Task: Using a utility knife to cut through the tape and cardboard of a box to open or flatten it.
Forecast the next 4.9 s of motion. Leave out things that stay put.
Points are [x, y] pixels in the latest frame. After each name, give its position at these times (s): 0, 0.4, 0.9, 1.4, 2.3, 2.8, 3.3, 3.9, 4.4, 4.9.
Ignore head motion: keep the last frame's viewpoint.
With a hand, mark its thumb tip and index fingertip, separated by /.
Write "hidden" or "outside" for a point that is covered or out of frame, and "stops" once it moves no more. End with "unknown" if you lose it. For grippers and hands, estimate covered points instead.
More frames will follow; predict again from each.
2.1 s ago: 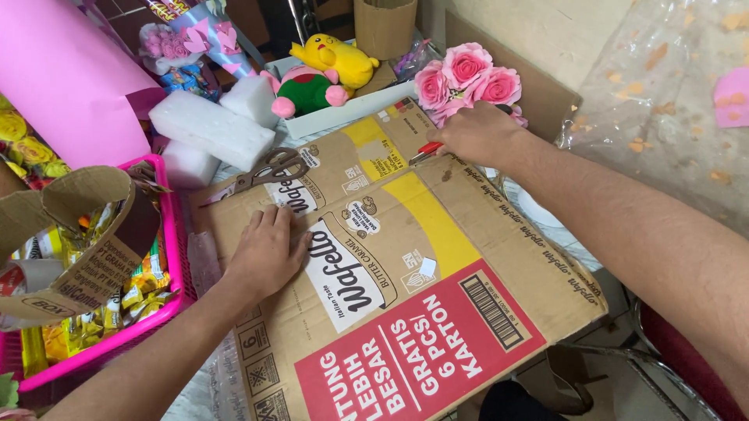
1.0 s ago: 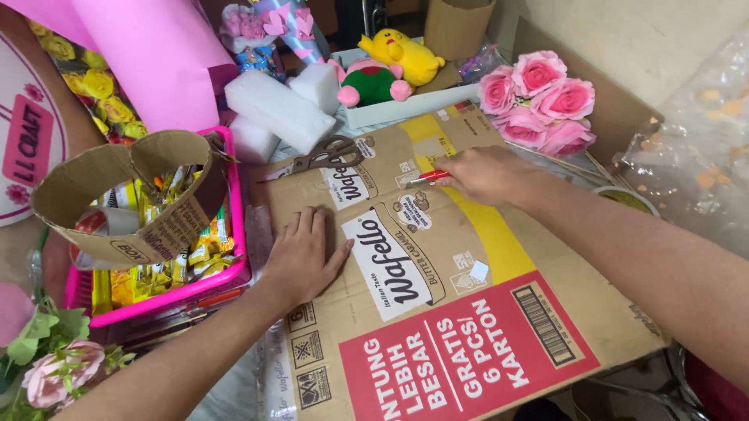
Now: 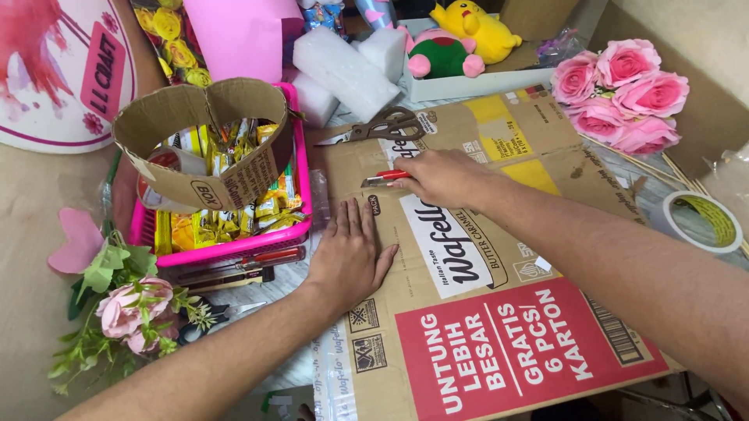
red utility knife: [394, 177] [390, 181] [385, 178] [401, 173] [421, 168] [424, 161] [428, 166] [445, 161] [497, 154] [519, 152]
right hand: [400, 179]/[397, 170] [395, 181]/[392, 170] [389, 178]/[388, 167] [409, 172]/[406, 163] [426, 169]/[420, 158] [427, 163]/[425, 154] [431, 169]/[428, 159] [454, 165]/[446, 154] [511, 160]/[499, 149] [531, 156]/[524, 147]

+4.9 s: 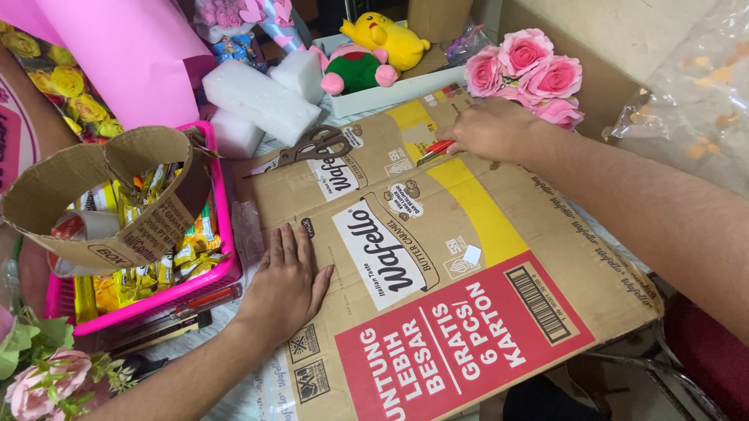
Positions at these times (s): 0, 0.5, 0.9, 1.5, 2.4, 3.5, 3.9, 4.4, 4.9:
red utility knife: [440, 147] [462, 140] [477, 135] [492, 128] [430, 162] [425, 162] [424, 163] [425, 163] [416, 163]
left hand: [333, 270]/[302, 229] [333, 270]/[301, 230] [328, 272]/[302, 227] [329, 253]/[308, 220] [338, 241]/[292, 220] [339, 234]/[285, 211] [322, 240]/[293, 220] [323, 240]/[290, 221] [319, 250]/[287, 218]
right hand: [450, 150]/[445, 142] [469, 144]/[467, 138] [509, 137]/[481, 127] [498, 137]/[493, 121] [426, 185]/[434, 160] [424, 186]/[431, 160] [425, 186]/[431, 158] [425, 185]/[432, 158] [417, 171]/[426, 164]

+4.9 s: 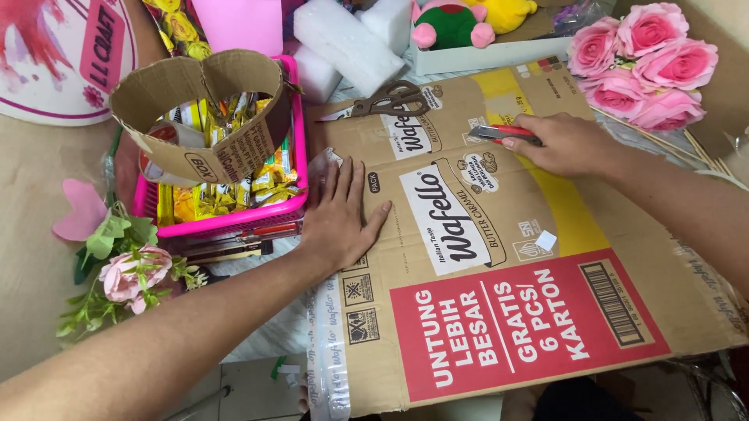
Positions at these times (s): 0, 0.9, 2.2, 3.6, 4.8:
red utility knife: [507, 133] [394, 155] [389, 152] [469, 131] [530, 125]
left hand: [390, 204]/[360, 168] [399, 223]/[342, 167] [398, 226]/[344, 170] [394, 229]/[344, 171] [392, 227]/[350, 166]
right hand: [508, 142]/[515, 137] [405, 155]/[399, 142] [395, 147]/[392, 137] [483, 133]/[476, 126] [565, 136]/[544, 119]

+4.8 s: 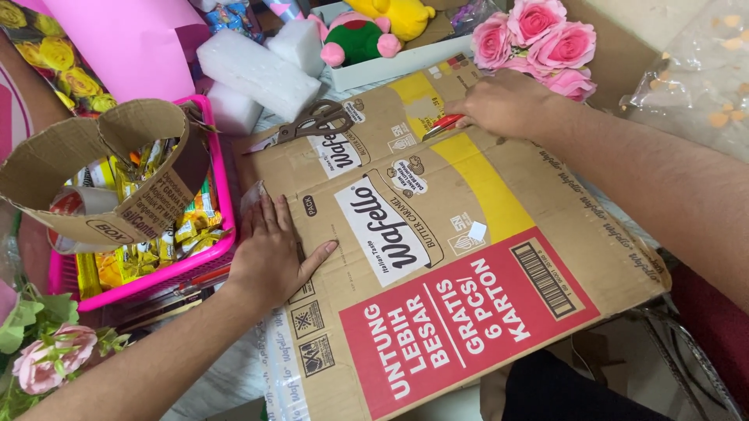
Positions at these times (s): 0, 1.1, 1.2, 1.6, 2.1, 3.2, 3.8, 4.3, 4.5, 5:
red utility knife: [446, 123] [457, 118] [460, 118] [468, 113] [480, 109] [480, 108] [483, 110] [492, 104] [493, 96] [443, 128]
left hand: [334, 247]/[280, 194] [326, 252]/[282, 196] [326, 253]/[282, 196] [326, 251]/[281, 196] [325, 253]/[282, 196] [325, 252]/[281, 196] [324, 253]/[280, 195] [324, 253]/[280, 196] [327, 250]/[282, 196] [340, 233]/[297, 196]
right hand: [478, 128]/[457, 116] [491, 125]/[464, 109] [502, 122]/[468, 109] [509, 121]/[471, 104] [511, 111]/[484, 101] [516, 110]/[484, 101] [520, 103]/[485, 99] [519, 103]/[504, 92] [502, 106]/[507, 88] [446, 137]/[456, 128]

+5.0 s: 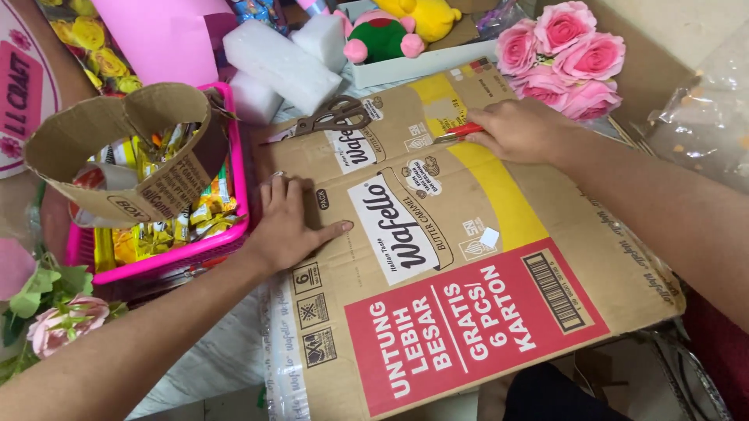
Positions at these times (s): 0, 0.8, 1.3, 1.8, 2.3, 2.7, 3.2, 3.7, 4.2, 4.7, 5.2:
red utility knife: [465, 131] [465, 132] [404, 149] [337, 172] [334, 173] [330, 174] [337, 171] [353, 164] [374, 155] [389, 149] [436, 135]
left hand: [353, 227]/[313, 188] [354, 214]/[303, 186] [335, 229]/[305, 196] [336, 238]/[307, 197] [306, 224]/[309, 202] [309, 222]/[306, 223] [310, 222]/[309, 200] [302, 230]/[303, 206] [303, 230]/[303, 206] [306, 232]/[306, 209] [315, 233]/[317, 194]
right hand: [468, 141]/[477, 132] [471, 139]/[480, 127] [404, 159]/[415, 149] [341, 180]/[340, 165] [337, 178]/[337, 163] [332, 174]/[331, 162] [338, 167]/[339, 156] [356, 162]/[359, 151] [376, 158]/[377, 146] [393, 153]/[392, 140] [444, 148]/[444, 127]

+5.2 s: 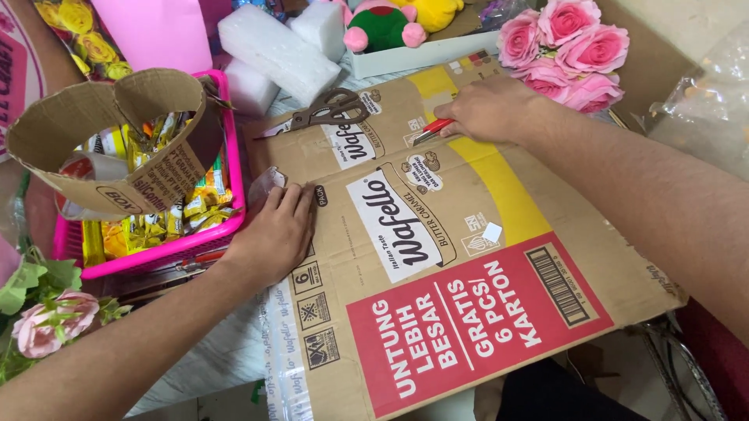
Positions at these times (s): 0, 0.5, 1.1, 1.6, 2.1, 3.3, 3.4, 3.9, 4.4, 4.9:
red utility knife: [437, 126] [480, 115] [504, 109] [504, 107] [505, 107] [458, 121] [445, 139] [374, 183] [366, 186] [366, 182]
left hand: [313, 227]/[314, 186] [313, 221]/[313, 181] [328, 206]/[321, 204] [326, 228]/[312, 225] [306, 273]/[318, 252] [334, 227]/[313, 234] [310, 226]/[306, 215] [371, 210]/[358, 204] [372, 201]/[363, 183] [376, 191]/[362, 183]
right hand: [445, 139]/[444, 118] [487, 125]/[487, 108] [509, 120]/[508, 101] [513, 120]/[511, 100] [517, 118]/[519, 100] [461, 134]/[462, 137] [450, 149]/[434, 135] [366, 180]/[355, 178] [374, 169]/[358, 162] [358, 152]/[337, 164]

